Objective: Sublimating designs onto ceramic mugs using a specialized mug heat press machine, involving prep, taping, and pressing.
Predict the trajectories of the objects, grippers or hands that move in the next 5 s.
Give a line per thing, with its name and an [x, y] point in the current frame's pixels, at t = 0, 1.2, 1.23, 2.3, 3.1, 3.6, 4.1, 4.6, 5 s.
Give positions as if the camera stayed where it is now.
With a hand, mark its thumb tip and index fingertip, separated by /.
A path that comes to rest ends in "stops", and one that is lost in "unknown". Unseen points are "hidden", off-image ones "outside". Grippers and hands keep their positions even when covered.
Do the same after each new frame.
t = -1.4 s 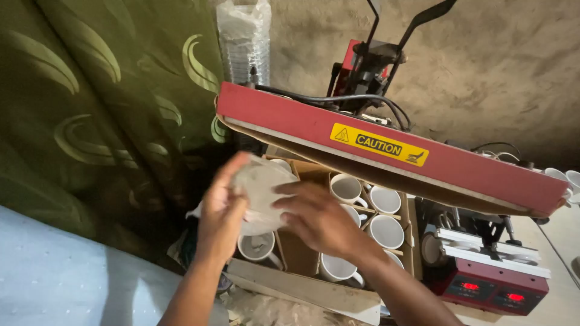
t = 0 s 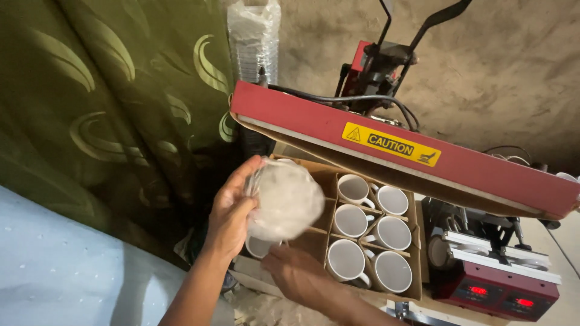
translucent plastic bag of wrappers: [283, 199] [296, 181] [299, 181] [269, 186] [255, 184] [259, 184] [264, 185] [255, 183] [244, 185]
white ceramic mug: [260, 246] [295, 239] [302, 238] [349, 215] [322, 239] [327, 238] [318, 242] [318, 249] [318, 249]
left hand: [257, 203]/[258, 160] [242, 181]/[242, 145] [242, 182]/[242, 145] [238, 194]/[234, 152] [224, 194]/[218, 150] [226, 194]/[222, 151] [232, 194]/[229, 150] [222, 194]/[217, 150] [209, 198]/[204, 154]
right hand: [272, 276]/[267, 273] [323, 247]/[314, 239] [327, 249]/[319, 240] [365, 235]/[352, 219] [316, 229]/[331, 229] [305, 245]/[318, 236] [303, 257]/[308, 250] [290, 206]/[279, 201] [296, 207]/[289, 207]

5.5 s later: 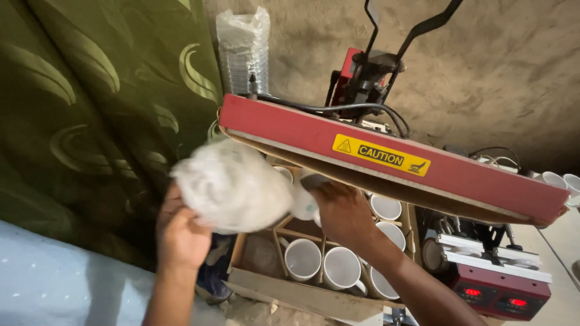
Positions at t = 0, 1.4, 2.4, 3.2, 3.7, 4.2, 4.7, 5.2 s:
translucent plastic bag of wrappers: [234, 186] [242, 210] [231, 219] [243, 217] [246, 216] [240, 215] stops
white ceramic mug: [307, 199] [308, 218] [309, 224] stops
white ceramic mug: [284, 176] [284, 176] [274, 178] [305, 188] [305, 179] [315, 179] [312, 192] [312, 192]
left hand: [196, 210]/[191, 169] [205, 220]/[204, 175] [191, 232]/[187, 184] [204, 227]/[204, 182] [208, 226]/[208, 180] [203, 225]/[202, 180] stops
right hand: [323, 207]/[308, 185] [304, 199]/[313, 201] [285, 185]/[279, 182] [315, 193]/[321, 168] [303, 178]/[316, 171] [306, 176]/[311, 165] [315, 195]/[322, 195] [313, 185]/[303, 157]

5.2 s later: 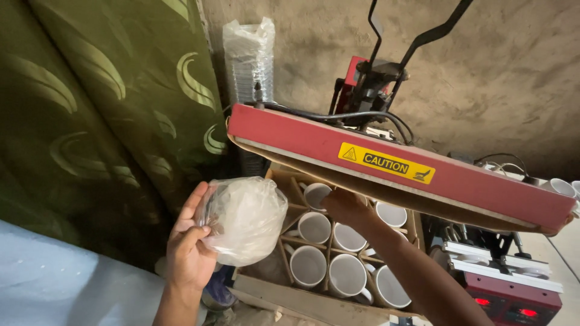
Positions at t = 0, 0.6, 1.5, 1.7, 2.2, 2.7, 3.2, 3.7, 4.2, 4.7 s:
translucent plastic bag of wrappers: [245, 220] [251, 221] [263, 238] [263, 249] [272, 252] [261, 252] [231, 251] [245, 251] [253, 251] [263, 253]
thin plastic mug wrapper: hidden hidden [307, 199] [315, 254] hidden hidden hidden hidden hidden hidden
left hand: [207, 231]/[206, 185] [213, 233]/[213, 186] [229, 246]/[233, 202] [245, 247]/[243, 208] [242, 265]/[259, 218] [226, 261]/[240, 218] [188, 261]/[195, 214] [204, 261]/[210, 213] [225, 260]/[233, 211] [227, 273]/[245, 224]
right hand: [317, 193]/[307, 166] [285, 185]/[274, 174] [305, 214]/[311, 198] [303, 259]/[305, 247] [256, 259]/[254, 258] [269, 272]/[255, 277] [275, 209]/[268, 207] [280, 204]/[275, 200] [303, 267]/[303, 260] [231, 270]/[232, 265]

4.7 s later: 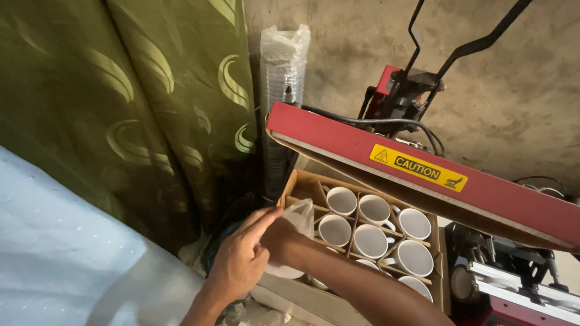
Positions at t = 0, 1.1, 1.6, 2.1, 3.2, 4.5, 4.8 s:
translucent plastic bag of wrappers: [290, 237] [267, 219] [255, 224] [305, 245] [310, 233] outside outside
left hand: [259, 249]/[278, 207] [238, 217]/[244, 179] [222, 223]/[227, 185] [276, 238]/[290, 202] [290, 210]/[303, 195] outside/[479, 283] [507, 325]/[487, 304]
right hand: [258, 251]/[258, 248] [282, 238]/[280, 235] [327, 241]/[323, 233] [364, 256]/[367, 236] [318, 258]/[310, 243] [476, 309]/[484, 297] outside/[515, 300]

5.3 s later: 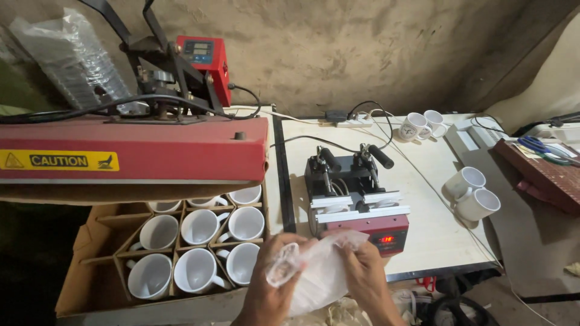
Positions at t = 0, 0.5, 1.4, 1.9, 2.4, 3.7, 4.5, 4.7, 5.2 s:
translucent plastic bag of wrappers: [317, 273] [299, 288] [244, 289] [242, 297] [272, 250] [337, 252] [338, 258] [339, 258] [347, 266]
left hand: [305, 262]/[307, 245] [285, 256]/[290, 273] [247, 271]/[255, 282] [222, 262]/[237, 288] [264, 229]/[273, 219] [340, 224]/[345, 225] [334, 214]/[330, 216] [341, 224]/[337, 222] [345, 230]/[343, 222]
right hand: [340, 244]/[327, 243] [313, 262]/[297, 258] [245, 272]/[246, 266] [279, 246]/[268, 259] [303, 202]/[296, 207] [355, 219]/[353, 191] [359, 244]/[350, 228] [346, 245]/[342, 231] [337, 229]/[334, 197]

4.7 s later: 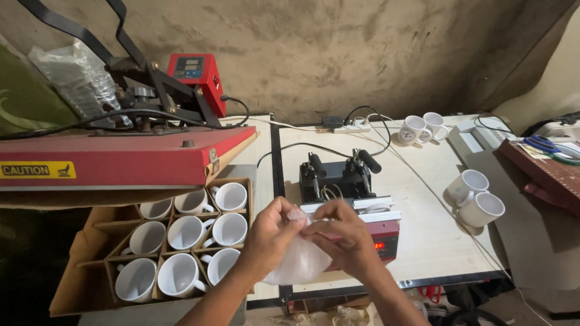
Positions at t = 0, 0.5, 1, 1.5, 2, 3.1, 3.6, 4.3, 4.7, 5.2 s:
translucent plastic bag of wrappers: [299, 254] [306, 261] [309, 273] [306, 271] [317, 246] [329, 271] [328, 272] [325, 278] [336, 289] [339, 296]
left hand: [302, 219]/[299, 218] [303, 225]/[300, 217] [303, 238]/[298, 234] [295, 234]/[289, 232] [313, 257]/[305, 253] [335, 245]/[336, 239] [330, 240]/[331, 241] [329, 238]/[322, 239] [339, 260]/[334, 254] [334, 262]/[332, 258]
right hand: [308, 240]/[303, 226] [303, 226]/[298, 194] [312, 233]/[320, 222] [307, 249]/[303, 230] [310, 200]/[314, 195] [327, 241]/[343, 235] [336, 237]/[329, 229] [344, 252]/[339, 242] [334, 257]/[339, 243] [346, 261]/[350, 255]

